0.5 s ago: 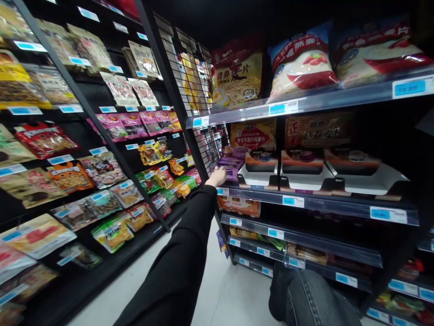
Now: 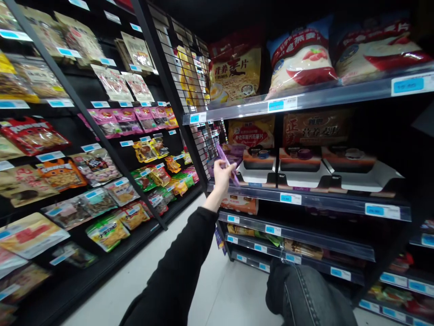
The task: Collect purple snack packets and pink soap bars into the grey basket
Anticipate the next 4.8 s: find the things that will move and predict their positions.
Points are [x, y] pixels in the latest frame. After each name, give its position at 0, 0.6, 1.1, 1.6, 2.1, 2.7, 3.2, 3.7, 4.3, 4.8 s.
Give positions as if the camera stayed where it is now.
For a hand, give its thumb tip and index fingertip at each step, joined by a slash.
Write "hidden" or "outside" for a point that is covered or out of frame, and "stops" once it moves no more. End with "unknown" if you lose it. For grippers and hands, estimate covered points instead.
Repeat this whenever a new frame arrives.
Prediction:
purple snack packet: [227, 164] [349, 274] outside outside outside outside outside [392, 324] [359, 267] [331, 255]
left hand: [235, 163]/[227, 162] [357, 257]/[358, 249] outside outside outside outside outside [401, 317]/[413, 324] [352, 268]/[357, 261] [326, 250]/[327, 245]

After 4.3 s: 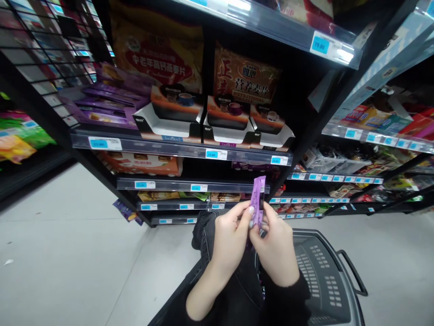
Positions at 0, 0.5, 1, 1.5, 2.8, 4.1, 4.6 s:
purple snack packet: [257, 205] [240, 201] [220, 193] [213, 194] [228, 195] [246, 203] [224, 210]
left hand: [252, 207]/[257, 200] [235, 198]/[237, 194] [214, 189]/[218, 189] [205, 188]/[209, 187] [234, 197]/[227, 188] [246, 206]/[247, 213] [220, 194]/[222, 200]
right hand: [258, 227]/[257, 200] [248, 230]/[241, 210] [241, 229]/[232, 208] [235, 231]/[231, 206] [251, 214]/[246, 213] [250, 217]/[247, 216] [233, 224]/[231, 231]

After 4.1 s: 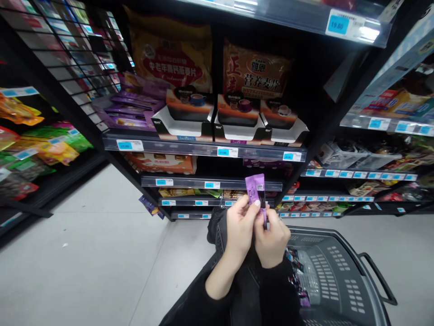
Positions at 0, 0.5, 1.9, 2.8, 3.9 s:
purple snack packet: [258, 199] [237, 206] [241, 212] [290, 232] [290, 223]
left hand: [258, 201]/[259, 209] [232, 190]/[234, 196] [223, 184]/[223, 191] [294, 248]/[293, 241] [296, 219]/[292, 214]
right hand: [262, 213]/[259, 212] [246, 219]/[244, 226] [259, 232]/[255, 220] [312, 205]/[302, 206] [295, 223]/[290, 198]

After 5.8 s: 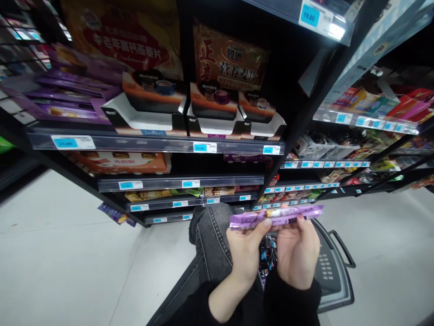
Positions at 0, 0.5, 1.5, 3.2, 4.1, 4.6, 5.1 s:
purple snack packet: [275, 216] [280, 214] [290, 211] hidden hidden hidden hidden
purple snack packet: hidden hidden hidden hidden hidden [65, 57] [265, 199]
left hand: [270, 219]/[265, 213] [258, 214]/[269, 213] [256, 200]/[260, 198] [84, 101]/[72, 94] [60, 84]/[51, 77] [77, 61]/[58, 58] [271, 207]/[258, 182]
right hand: [297, 214]/[294, 214] [309, 211]/[297, 203] [334, 220]/[331, 217] unknown

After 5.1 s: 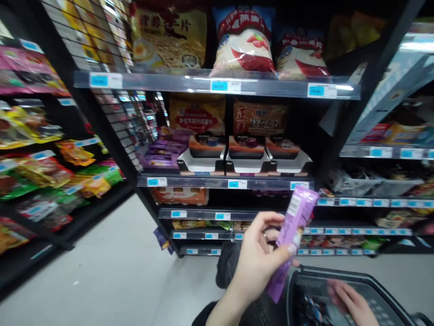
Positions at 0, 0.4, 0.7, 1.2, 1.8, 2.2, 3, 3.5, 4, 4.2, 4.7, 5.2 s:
purple snack packet: [291, 239] [333, 272] [341, 270] [332, 264] [314, 265] [310, 269] [290, 278] [283, 274] [281, 276] [280, 275] [277, 269] [278, 272]
left hand: [296, 247]/[284, 222] [321, 289]/[331, 265] [327, 290]/[332, 269] [320, 277]/[325, 265] [312, 274]/[310, 260] [306, 270]/[305, 250] [291, 249]/[292, 250] [282, 236]/[277, 235] [280, 234]/[275, 233] [279, 234]/[274, 233] [274, 232]/[269, 230] [276, 232]/[270, 231]
right hand: [340, 261]/[337, 260] [362, 265]/[356, 247] [364, 269]/[367, 249] [352, 261]/[359, 250] [322, 270]/[318, 263] [319, 270]/[315, 261] [298, 275]/[300, 254] [287, 289]/[292, 256] [285, 298]/[289, 256] [286, 307]/[288, 264] [280, 314]/[279, 298] [277, 295]/[276, 286]

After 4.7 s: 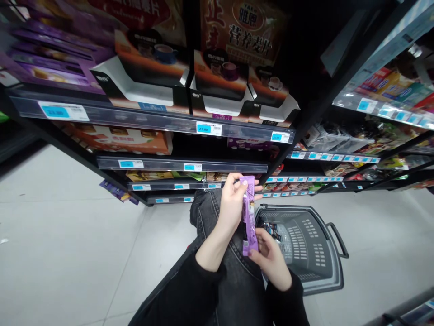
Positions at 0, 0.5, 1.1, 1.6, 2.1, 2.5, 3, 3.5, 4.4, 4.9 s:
purple snack packet: [249, 215] [250, 217] [250, 215] [264, 206] [269, 209] [265, 208] [250, 218] [264, 220] [262, 208] [284, 195]
left hand: [250, 181]/[244, 180] [252, 181]/[245, 181] [251, 180]/[243, 181] [276, 210]/[266, 187] [279, 210]/[268, 189] [269, 192]/[266, 192] [252, 179]/[250, 183] [262, 188]/[261, 195] [243, 177]/[242, 181] [250, 178]/[246, 185]
right hand: [248, 248]/[248, 236] [247, 236]/[245, 227] [241, 247]/[245, 237] [268, 222]/[259, 223] [270, 226]/[263, 222] [261, 226]/[256, 220] [246, 241]/[242, 244] [257, 219]/[256, 220] [267, 226]/[265, 222] [310, 210]/[308, 204]

